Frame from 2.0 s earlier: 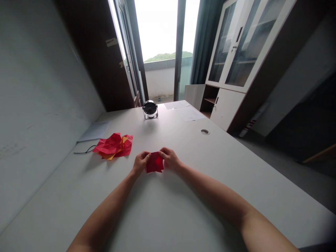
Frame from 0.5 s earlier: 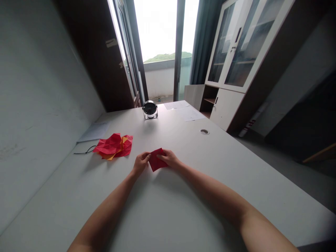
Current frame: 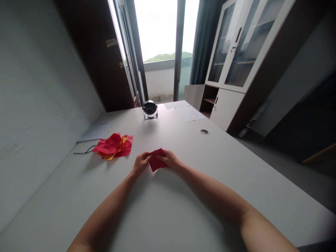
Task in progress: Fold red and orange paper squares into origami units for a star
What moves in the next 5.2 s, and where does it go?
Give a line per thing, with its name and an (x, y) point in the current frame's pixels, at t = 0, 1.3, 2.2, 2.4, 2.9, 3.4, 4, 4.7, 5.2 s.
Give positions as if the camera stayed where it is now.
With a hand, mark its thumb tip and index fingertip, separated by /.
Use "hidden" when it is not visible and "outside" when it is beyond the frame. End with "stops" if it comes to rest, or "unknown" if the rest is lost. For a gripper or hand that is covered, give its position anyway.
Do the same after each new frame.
folded red origami paper: (156, 160) (157, 160) (157, 161) (157, 161) (157, 161) (158, 161) (158, 161) (154, 158) (155, 152)

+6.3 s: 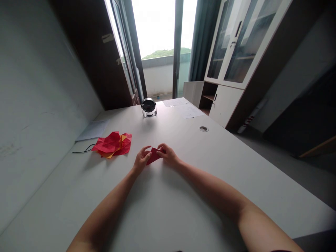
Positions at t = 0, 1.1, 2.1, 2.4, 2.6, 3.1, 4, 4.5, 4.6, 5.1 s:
left hand: (152, 153)/(152, 147) (152, 153)/(152, 154) stops

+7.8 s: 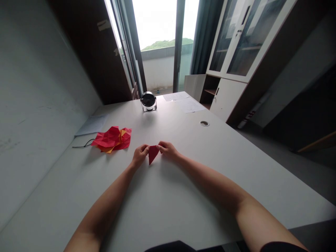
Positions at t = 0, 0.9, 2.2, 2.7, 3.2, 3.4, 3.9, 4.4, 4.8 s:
folded red origami paper: (153, 153) (153, 153) (153, 153) (154, 149) (152, 146) (153, 147) (157, 149) (157, 149) (154, 150)
left hand: (149, 147)/(151, 150) (150, 147)/(152, 150) (150, 148)/(151, 151) (149, 146)/(151, 147) (148, 145)/(149, 145) (148, 145)/(150, 146) (152, 148)/(153, 148) (154, 150)/(150, 143) (151, 150)/(153, 144)
right hand: (157, 147)/(159, 150) (157, 147)/(159, 150) (157, 146)/(158, 149) (155, 154)/(152, 154) (157, 147)/(157, 151) (157, 147)/(157, 151) (158, 148)/(157, 148) stops

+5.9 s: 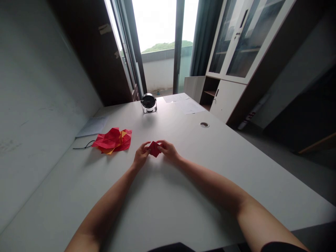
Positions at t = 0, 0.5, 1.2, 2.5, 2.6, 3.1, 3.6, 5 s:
left hand: (152, 149)/(151, 142) (153, 150)/(154, 149) (150, 148)/(151, 148) (148, 147)/(149, 150) (149, 148)/(149, 150) (150, 149)/(147, 148) (150, 148)/(150, 149) (154, 152)/(154, 151)
right hand: (158, 147)/(157, 144) (158, 148)/(155, 145) (157, 151)/(155, 149) (158, 152)/(154, 151) stops

